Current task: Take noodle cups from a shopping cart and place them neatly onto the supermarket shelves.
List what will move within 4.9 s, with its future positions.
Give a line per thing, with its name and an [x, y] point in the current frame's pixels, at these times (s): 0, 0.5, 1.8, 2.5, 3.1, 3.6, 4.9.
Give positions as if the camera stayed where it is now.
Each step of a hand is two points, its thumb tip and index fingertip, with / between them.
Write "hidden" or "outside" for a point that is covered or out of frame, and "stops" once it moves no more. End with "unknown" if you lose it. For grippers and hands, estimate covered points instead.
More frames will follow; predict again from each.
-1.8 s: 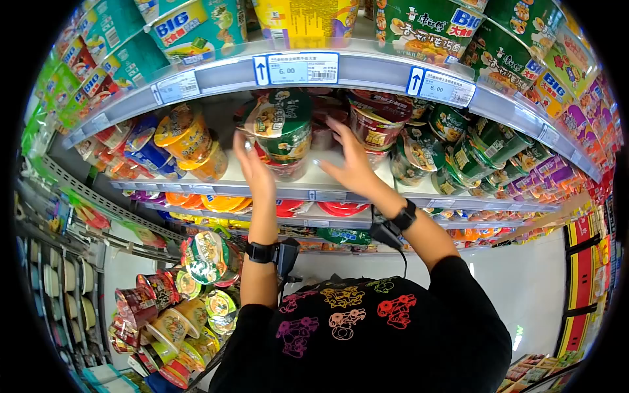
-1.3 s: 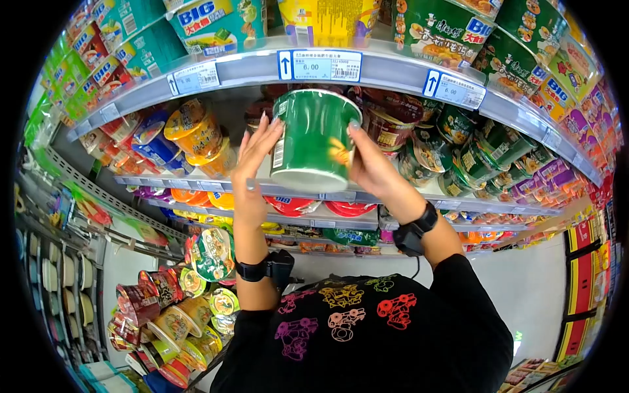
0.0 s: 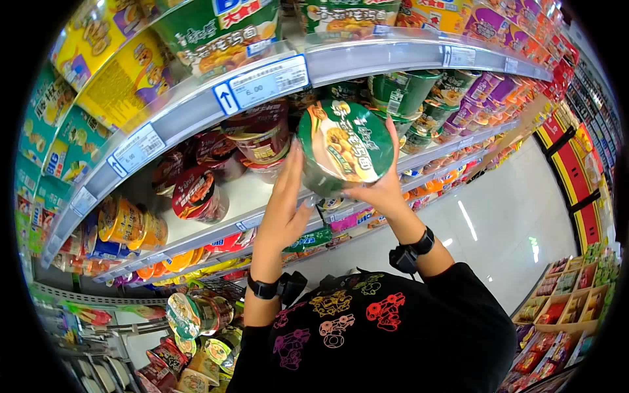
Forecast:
green noodle cup: [346, 145] [326, 118] stops
green noodle cup: [402, 92] [402, 92] [412, 171] [299, 340] [294, 349] [305, 346] [210, 211]
left hand: [312, 196]/[299, 151] [326, 163]/[296, 131] [423, 268]/[414, 192] outside/[277, 347] outside/[275, 357] outside/[285, 350] [209, 271]/[171, 252]
right hand: [342, 193]/[388, 118] [331, 150]/[367, 107] [464, 183]/[441, 147] [334, 338]/[306, 344] [325, 358]/[297, 351] [327, 361]/[299, 356] [226, 246]/[217, 181]

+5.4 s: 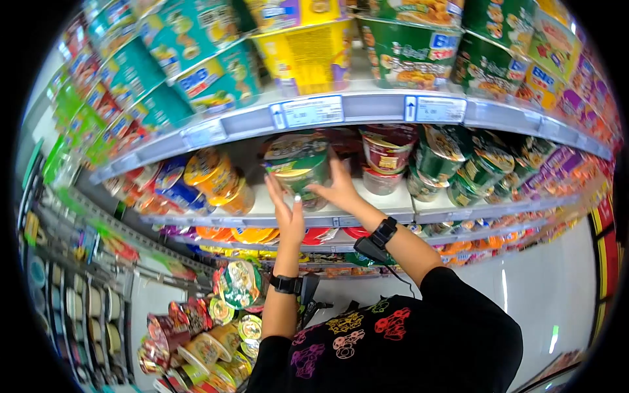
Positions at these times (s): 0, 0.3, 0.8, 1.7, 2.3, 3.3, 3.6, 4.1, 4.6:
green noodle cup: [484, 165] [484, 165] [485, 160] [512, 195] [470, 229] [341, 170] [321, 165] [323, 156] [296, 146]
left hand: [296, 198]/[265, 175] [357, 213]/[340, 190] [480, 192]/[474, 163] [512, 223]/[515, 192] [485, 196]/[498, 190] [279, 239]/[302, 199] [280, 222]/[294, 193] [313, 211]/[321, 196] [309, 193]/[307, 171]
right hand: [308, 189]/[325, 145] [374, 193]/[385, 168] [504, 186]/[510, 175] [535, 211]/[517, 190] [484, 244]/[455, 246] [343, 208]/[386, 130] [325, 179]/[351, 122] [333, 165]/[355, 115] [303, 155]/[326, 117]

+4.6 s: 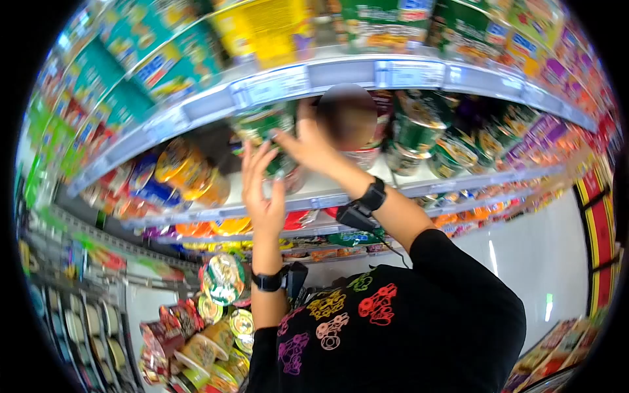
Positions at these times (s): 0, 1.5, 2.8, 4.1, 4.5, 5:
green noodle cup: [452, 154] [457, 150] [479, 170] [472, 219] [478, 215] [494, 188]
left hand: [280, 174]/[275, 150] [459, 167]/[449, 145] [495, 171]/[491, 135] [507, 168]/[513, 174] [509, 167]/[513, 169] [501, 187]/[513, 176]
right hand: [271, 135]/[294, 93] [470, 161]/[475, 150] [506, 170]/[491, 159] [472, 225]/[468, 198] [476, 233]/[476, 199] [511, 199]/[507, 175]

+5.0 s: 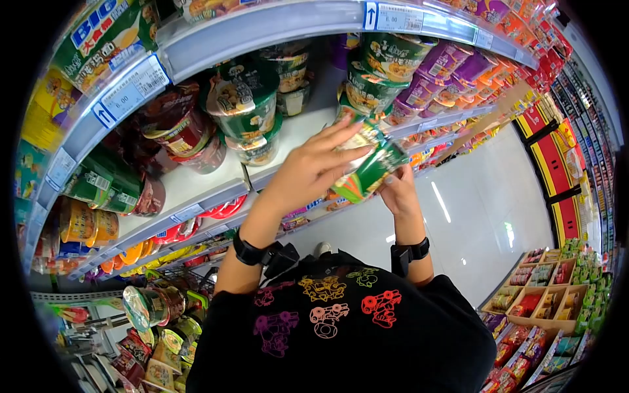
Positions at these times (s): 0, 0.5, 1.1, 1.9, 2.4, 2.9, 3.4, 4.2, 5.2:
green noodle cup: [366, 159] [321, 113] [308, 122] stops
green noodle cup: [143, 307] [143, 307] [143, 307] [143, 307] [140, 311] [134, 293] [145, 276] [345, 99] [322, 73]
left hand: [349, 169]/[370, 149] [323, 164]/[297, 123] [311, 163]/[283, 125] [136, 290]/[117, 280] [136, 334]/[131, 325] [98, 330]/[98, 293] [92, 307]/[100, 257] [315, 152]/[288, 86] [309, 106]/[264, 54]
right hand: [385, 175]/[385, 138] [324, 146]/[349, 111] [316, 133]/[336, 110] [214, 201]/[207, 192] [146, 319]/[122, 298] [131, 266]/[135, 294] [157, 235]/[140, 277] [360, 139]/[378, 90] [313, 92]/[352, 41]

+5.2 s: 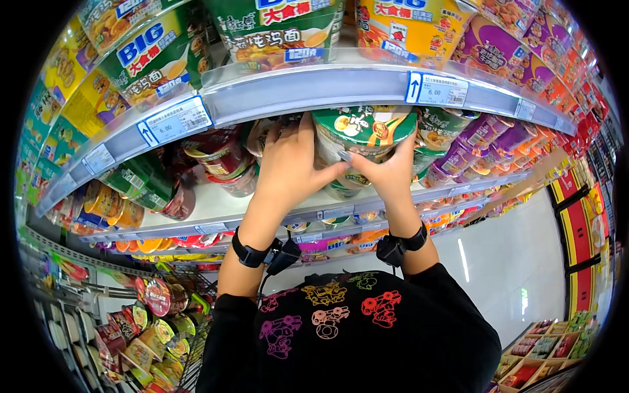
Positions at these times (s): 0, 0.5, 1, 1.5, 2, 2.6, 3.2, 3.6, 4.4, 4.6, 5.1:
green noodle cup: [133, 175] [133, 175] [133, 175] [133, 175] [133, 175] [127, 186] [304, 215] [375, 171] [346, 149] stops
green noodle cup: [362, 133] [305, 126] hidden hidden hidden hidden hidden hidden hidden hidden hidden
left hand: [342, 168]/[308, 107] [305, 138]/[267, 102] [271, 97]/[267, 87] [260, 116]/[253, 105] [122, 202]/[99, 202] [131, 220]/[107, 206] [269, 256]/[266, 209] [350, 213]/[333, 168] [248, 244]/[243, 209] [127, 220]/[116, 206] [139, 214]/[125, 199]
right hand: [347, 156]/[395, 107] [306, 124]/[322, 94] [291, 85]/[293, 71] [289, 93]/[294, 79] [150, 190]/[153, 147] [128, 202]/[136, 146] [292, 252]/[294, 215] [357, 209]/[399, 171] [299, 208]/[315, 188] [190, 224]/[184, 193] [150, 214]/[159, 167]

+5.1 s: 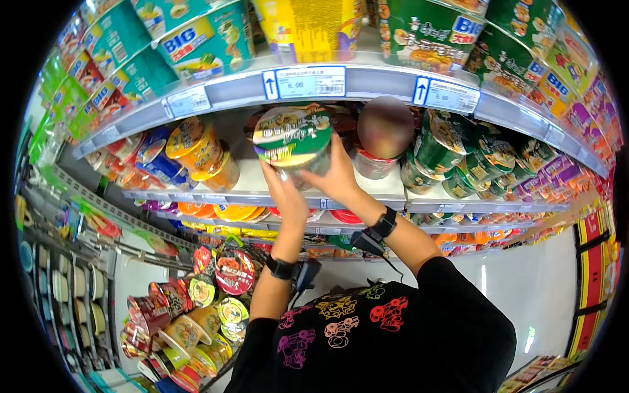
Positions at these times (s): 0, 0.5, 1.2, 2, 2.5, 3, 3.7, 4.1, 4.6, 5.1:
green noodle cup: [293, 140] [444, 190] [524, 167] [511, 155] [505, 146] [505, 146] [505, 146] [505, 146] hidden hidden
dark red noodle cup: [236, 272] [236, 272] [236, 272] [236, 272] [236, 272] [236, 272] [236, 272] [237, 272] [240, 266] [191, 243]
left hand: [285, 170]/[261, 150] [428, 241]/[416, 185] [519, 202]/[506, 151] [504, 177]/[503, 137] [524, 286]/[526, 254] unknown
right hand: [300, 173]/[326, 126] [418, 216]/[458, 181] [518, 188]/[542, 174] [501, 169]/[530, 157] [476, 222]/[493, 205] [336, 342]/[329, 338] [260, 310]/[254, 278] [238, 258]/[237, 246] [231, 249]/[231, 253] [202, 257]/[203, 214]

